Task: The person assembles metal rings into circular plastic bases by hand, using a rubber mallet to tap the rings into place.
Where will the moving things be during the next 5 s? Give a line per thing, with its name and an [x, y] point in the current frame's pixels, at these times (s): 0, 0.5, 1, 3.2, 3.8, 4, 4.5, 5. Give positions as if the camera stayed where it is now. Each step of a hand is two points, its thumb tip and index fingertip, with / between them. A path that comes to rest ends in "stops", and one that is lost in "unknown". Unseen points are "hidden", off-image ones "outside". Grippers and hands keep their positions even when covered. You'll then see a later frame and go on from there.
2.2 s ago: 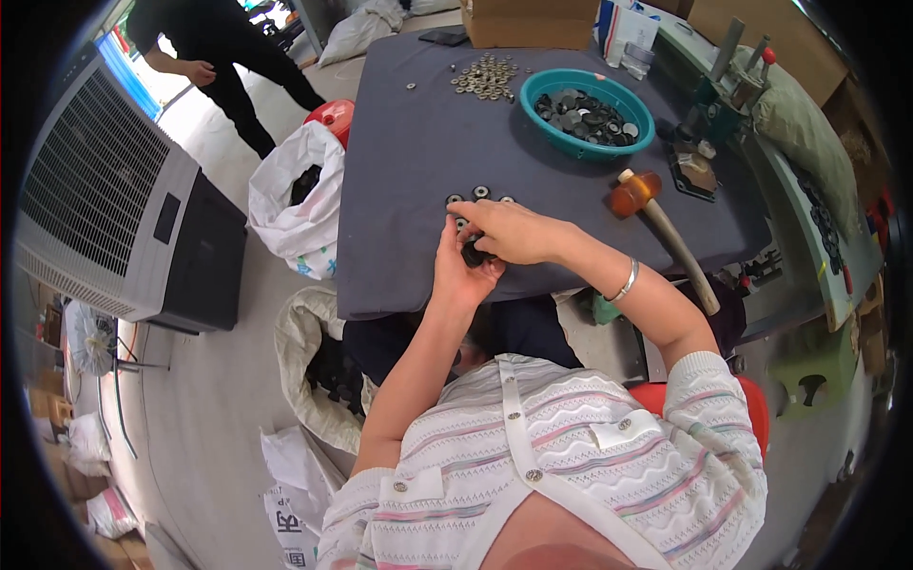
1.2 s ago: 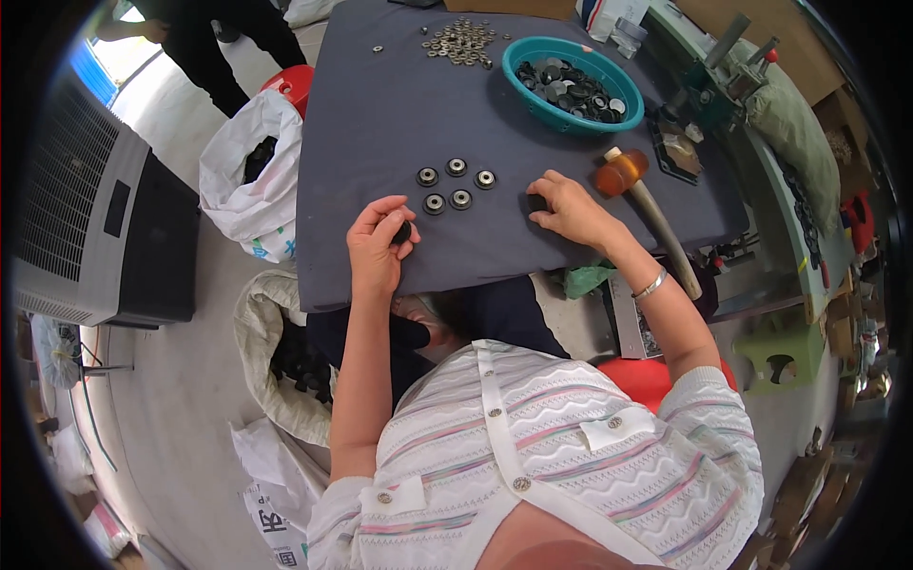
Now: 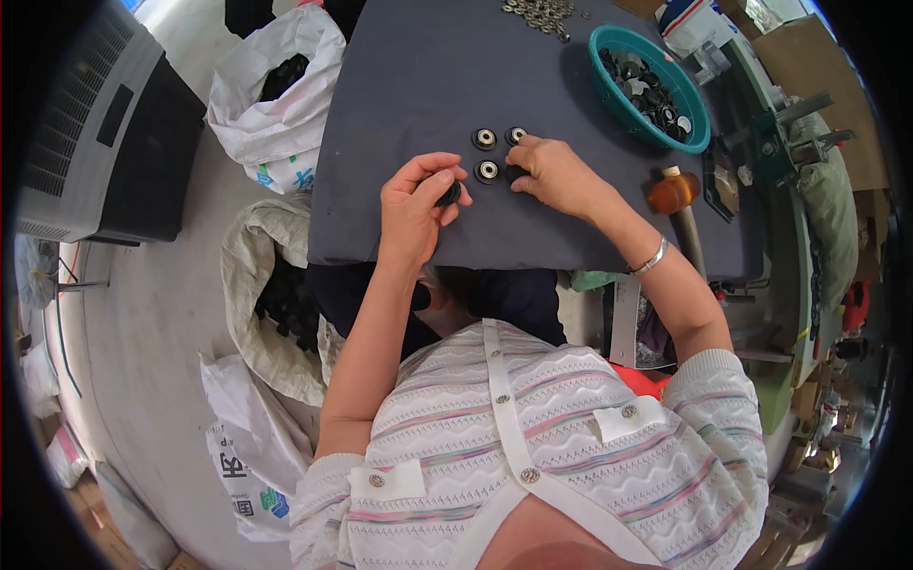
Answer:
black round base with metal ring: [515, 175] [530, 182] [544, 189] stops
black plastic cap: [515, 172] [529, 180] [544, 188] stops
black plastic cap: hidden [435, 191] [457, 240] [486, 172] [486, 177] [486, 180] stops
black plastic cap: hidden hidden hidden hidden [425, 197] [429, 195] [577, 152] [589, 172]
black plastic cap: [448, 192] [423, 200] hidden [419, 201] stops
left hand: [446, 170]/[455, 158] [427, 162]/[448, 157] [455, 205]/[475, 200] [450, 185]/[454, 172] [413, 156]/[435, 154] [411, 151]/[437, 150] [392, 158]/[425, 152] [408, 159]/[433, 154]
right hand: [518, 188]/[515, 165] [526, 201]/[534, 173] [481, 254]/[484, 240] [491, 185]/[489, 165] [441, 210]/[437, 173] [432, 219]/[429, 188] [566, 163]/[571, 147] [591, 183]/[587, 163]

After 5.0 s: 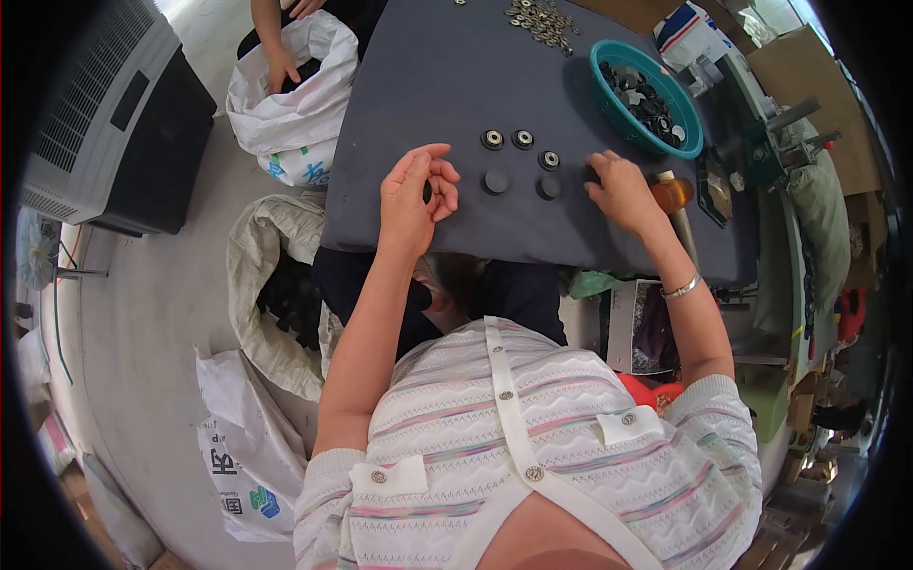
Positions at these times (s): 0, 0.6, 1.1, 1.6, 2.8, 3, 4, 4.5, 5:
black plastic cap: [591, 174] [493, 137] hidden hidden [505, 130] stops
black plastic cap: [427, 191] [422, 186] [418, 182] [469, 156] [554, 155] stops
black plastic cap: hidden hidden hidden hidden hidden hidden [643, 83] [533, 131] [529, 130]
right hand: [592, 184]/[589, 165] [501, 148]/[488, 128] [488, 146]/[489, 132] [468, 167]/[460, 147] [550, 170]/[544, 149] [552, 170]/[547, 150] [626, 95]/[631, 78] [527, 151]/[525, 135] [527, 153]/[525, 136]

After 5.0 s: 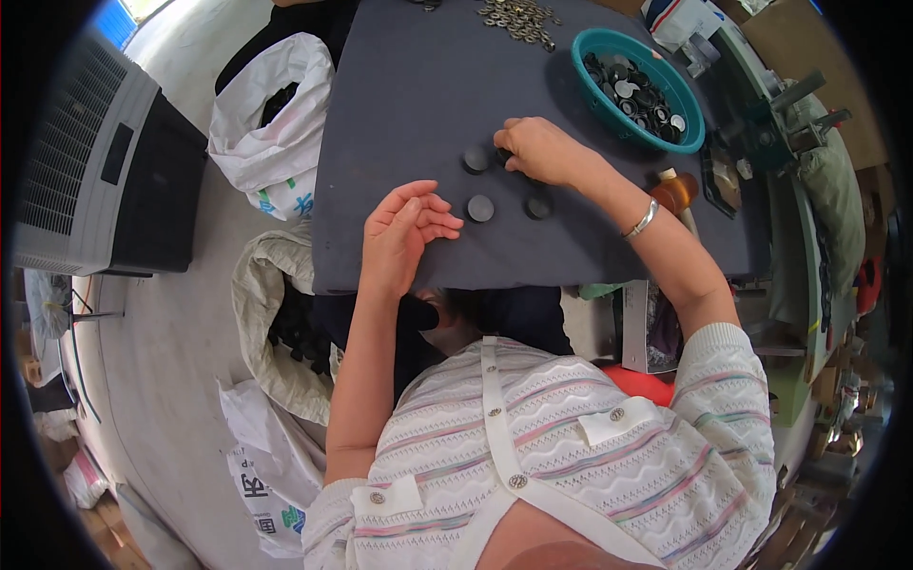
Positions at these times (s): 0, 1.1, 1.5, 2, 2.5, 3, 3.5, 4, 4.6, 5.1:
orange rubber mallet with wooden handle: [685, 214] [685, 214] [680, 219] [675, 219] [541, 178] [491, 161] [501, 175] [490, 169] [541, 174] [551, 170]
black round base with metal ring: [475, 160] [475, 160] [475, 160] [460, 159] [447, 157] stops
left hand: [415, 196]/[434, 183] [416, 191]/[433, 177] [413, 177]/[417, 159] [464, 167]/[469, 142] [385, 117]/[404, 111] [378, 112]/[408, 107] [420, 116]/[444, 113] [382, 113]/[410, 109] stops
right hand: [513, 167]/[509, 149] [511, 139]/[505, 126] [669, 230]/[680, 217] [672, 246]/[674, 243] [564, 224]/[546, 150] [521, 201]/[494, 136] [554, 211]/[521, 148] [523, 212]/[492, 151] [566, 213]/[544, 150] [567, 211]/[550, 145]

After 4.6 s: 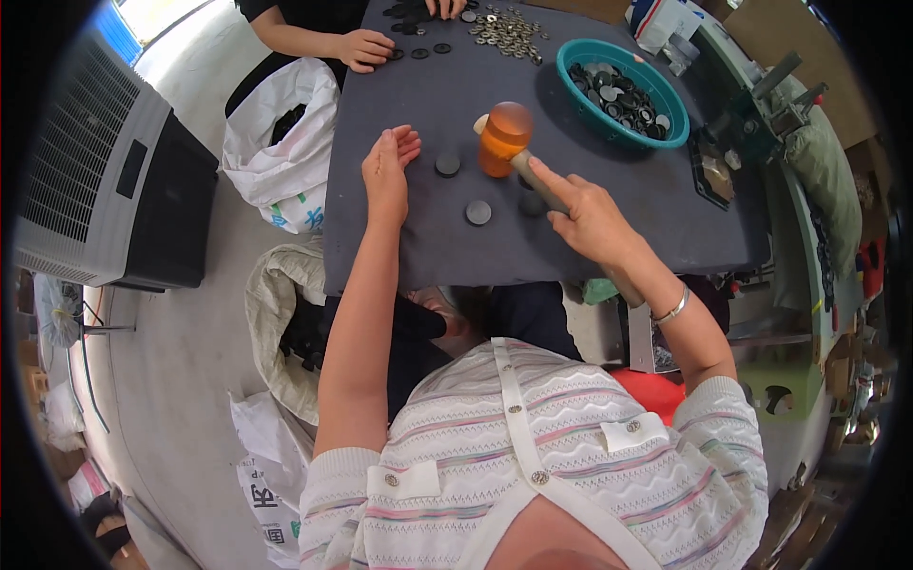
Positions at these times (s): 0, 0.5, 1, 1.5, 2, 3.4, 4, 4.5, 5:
orange rubber mallet with wooden handle: [531, 171] [540, 165] [525, 219] [531, 204] [582, 179] [658, 204] [689, 216] [546, 165] [518, 175]
black plastic cap: [447, 164] [447, 164] [447, 164] [447, 164] [447, 164] [506, 175] [524, 176] [505, 175] [485, 174]
left hand: [383, 129]/[407, 127] [383, 126]/[407, 125] [385, 124]/[409, 122] [384, 129]/[406, 128] [383, 127]/[406, 127] [450, 153]/[437, 124] [454, 167]/[454, 144] [448, 168]/[443, 148] [449, 167]/[444, 149]
right hand: [561, 210]/[536, 152] [561, 209]/[541, 147] [558, 262]/[525, 208] [565, 253]/[536, 193] [601, 224]/[586, 164] [643, 244]/[655, 196] [677, 226]/[680, 206] [567, 208]/[535, 152] [548, 215]/[509, 167]

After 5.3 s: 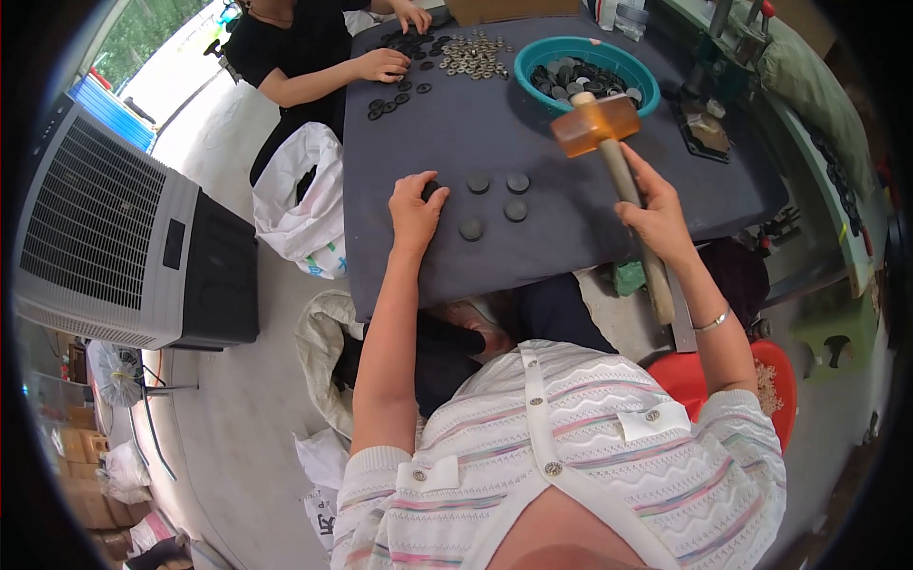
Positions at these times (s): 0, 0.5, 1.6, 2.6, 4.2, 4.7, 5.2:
orange rubber mallet with wooden handle: [616, 164] [685, 170] [680, 174] [692, 167] [690, 168] [507, 195] [429, 221]
black round base with metal ring: [431, 191] hidden [495, 196] [321, 365] hidden hidden hidden
black round base with metal ring: [478, 182] [488, 183] [514, 194] [321, 363] hidden hidden hidden
black round base with metal ring: [518, 182] [518, 182] [511, 200] [327, 358] hidden hidden hidden
black round base with metal ring: [515, 209] [515, 209] [518, 204] [331, 354] hidden hidden hidden
left hand: [443, 192]/[435, 176] [499, 188]/[489, 177] [519, 214]/[518, 191] [335, 354]/[321, 347] [429, 229]/[416, 212] [373, 222]/[368, 220] [364, 223]/[367, 221]
right hand: [621, 207]/[618, 147] [680, 186]/[685, 160] [673, 184]/[682, 161] [690, 175]/[695, 156] [687, 180]/[683, 163] [534, 240]/[503, 173] [472, 248]/[414, 207]

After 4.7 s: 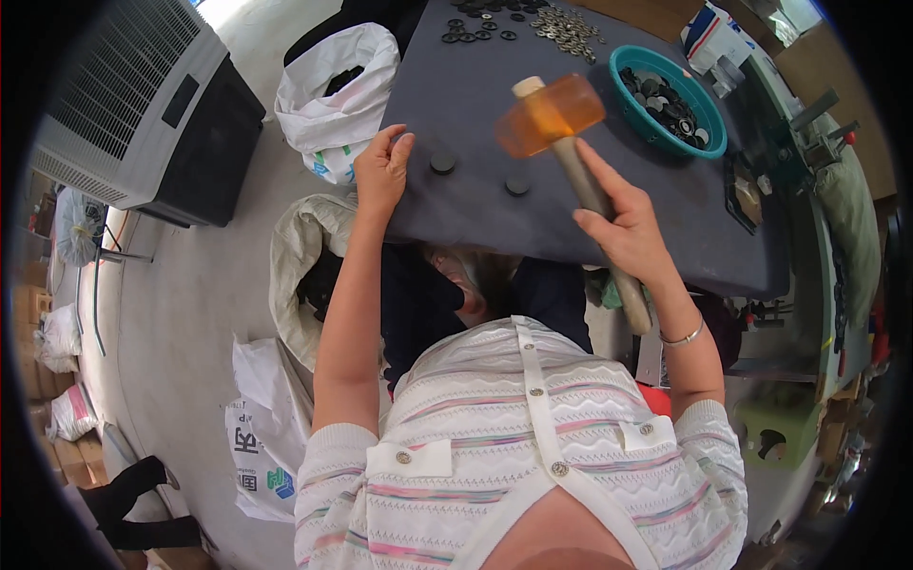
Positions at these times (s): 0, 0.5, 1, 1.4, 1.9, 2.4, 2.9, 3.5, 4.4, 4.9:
orange rubber mallet with wooden handle: [575, 161] [486, 152] [475, 157] [591, 152] [640, 190] [640, 190] [650, 186] stops
black round base with metal ring: [516, 184] [516, 184] [516, 184] [516, 184] [516, 184] [516, 184] [516, 184] [514, 187] [512, 191] [503, 202]
black plastic cap: [516, 182] [516, 182] [516, 182] [516, 182] [516, 182] [516, 182] [516, 182] [514, 185] [512, 189] [505, 202]
left hand: [410, 134]/[403, 131] [400, 131]/[403, 131] [395, 130]/[405, 126] [434, 169]/[433, 144] [440, 168]/[447, 139] [454, 174]/[460, 136] [510, 198]/[517, 182] [532, 189]/[543, 229] [450, 156]/[472, 162] [501, 202]/[506, 200]
right hand: [581, 214]/[583, 139] [514, 197]/[478, 131] [511, 191]/[472, 131] [590, 191]/[592, 132] [644, 216]/[642, 175] [640, 217]/[642, 177] [597, 215]/[622, 167] [541, 242]/[551, 196] [510, 207]/[516, 178] [505, 221]/[502, 189]

